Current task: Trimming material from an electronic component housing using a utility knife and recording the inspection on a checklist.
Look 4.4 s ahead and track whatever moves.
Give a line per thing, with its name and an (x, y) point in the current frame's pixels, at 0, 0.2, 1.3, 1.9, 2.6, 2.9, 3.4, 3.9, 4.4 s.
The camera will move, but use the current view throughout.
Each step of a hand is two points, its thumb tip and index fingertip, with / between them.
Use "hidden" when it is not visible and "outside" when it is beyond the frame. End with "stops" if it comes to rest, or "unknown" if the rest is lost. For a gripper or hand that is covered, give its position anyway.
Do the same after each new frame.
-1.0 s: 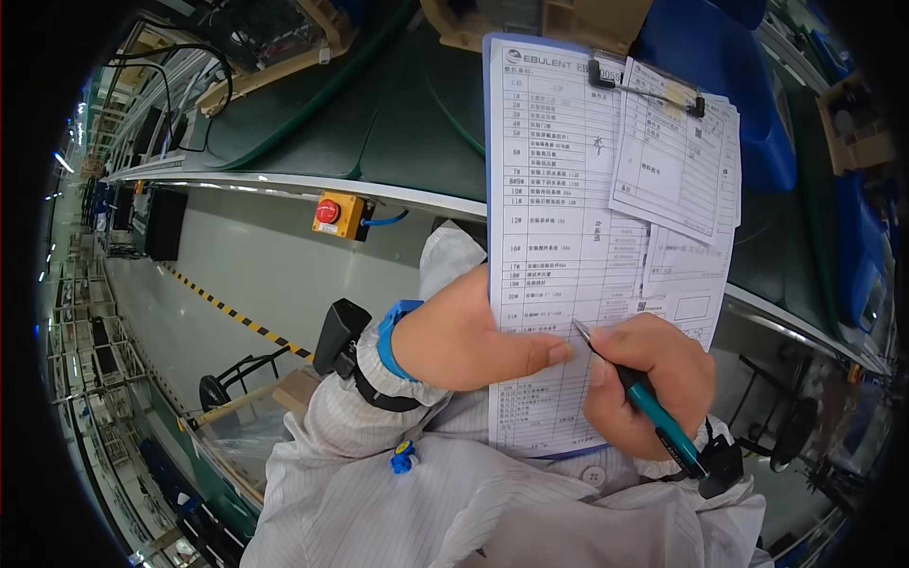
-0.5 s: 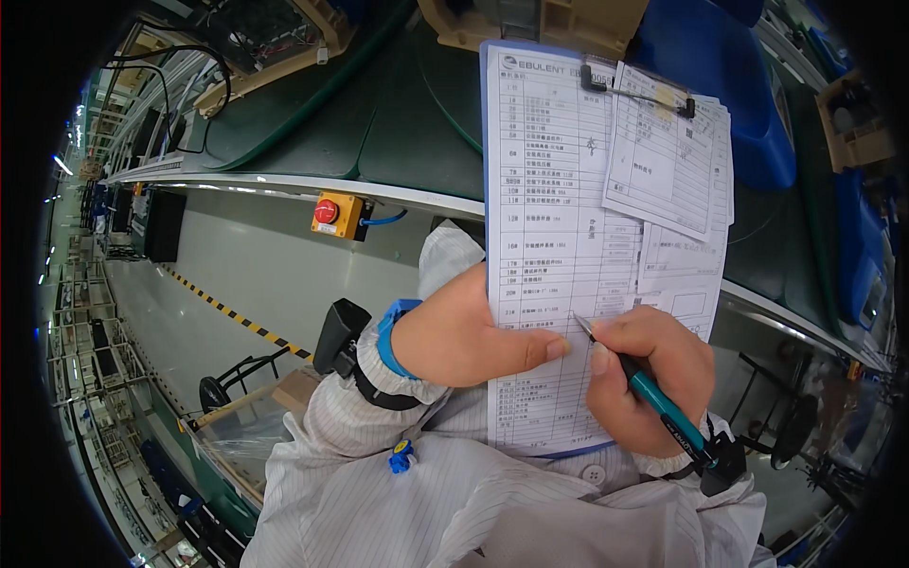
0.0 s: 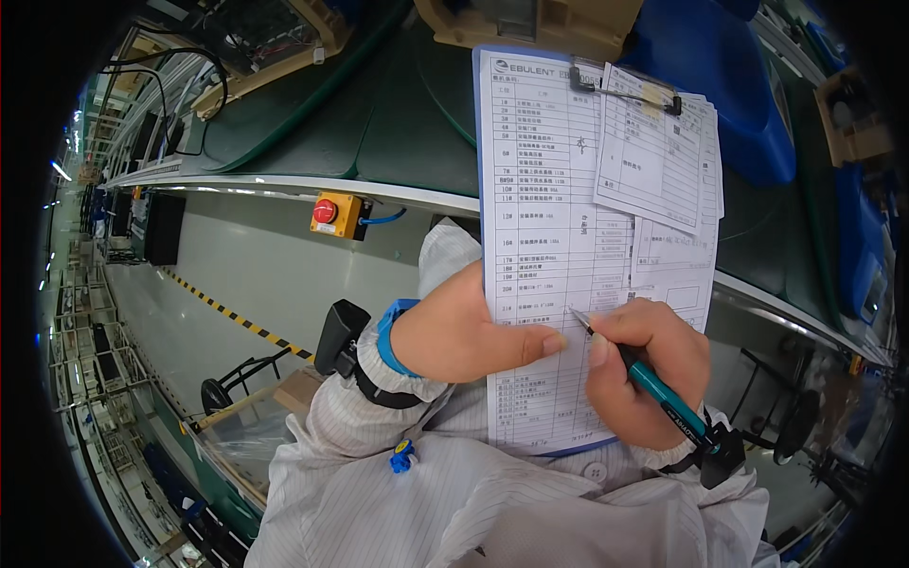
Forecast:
blue clipboard with checklist papers: (594, 253) (593, 255) (589, 258) (587, 252) (777, 187) (736, 98) (731, 66) (731, 66) hidden
teal and black pen: (648, 382) (647, 387) (657, 371) (683, 348) (846, 301) (810, 164) (671, 224) (563, 235) hidden
left hand: (553, 344)/(577, 273) (553, 343)/(576, 272) (552, 337)/(570, 269) (552, 328)/(569, 259) (519, 245)/(529, 220) (456, 251)/(466, 234) (495, 239)/(511, 228) (560, 254)/(565, 248) (251, 467)/(250, 464)
right hand: (593, 348)/(600, 330) (589, 349)/(596, 335) (595, 334)/(603, 318) (616, 317)/(618, 295) (833, 263)/(827, 247) (790, 134)/(788, 130) (679, 212)/(688, 174) (567, 247)/(530, 202) (531, 130)/(514, 121)

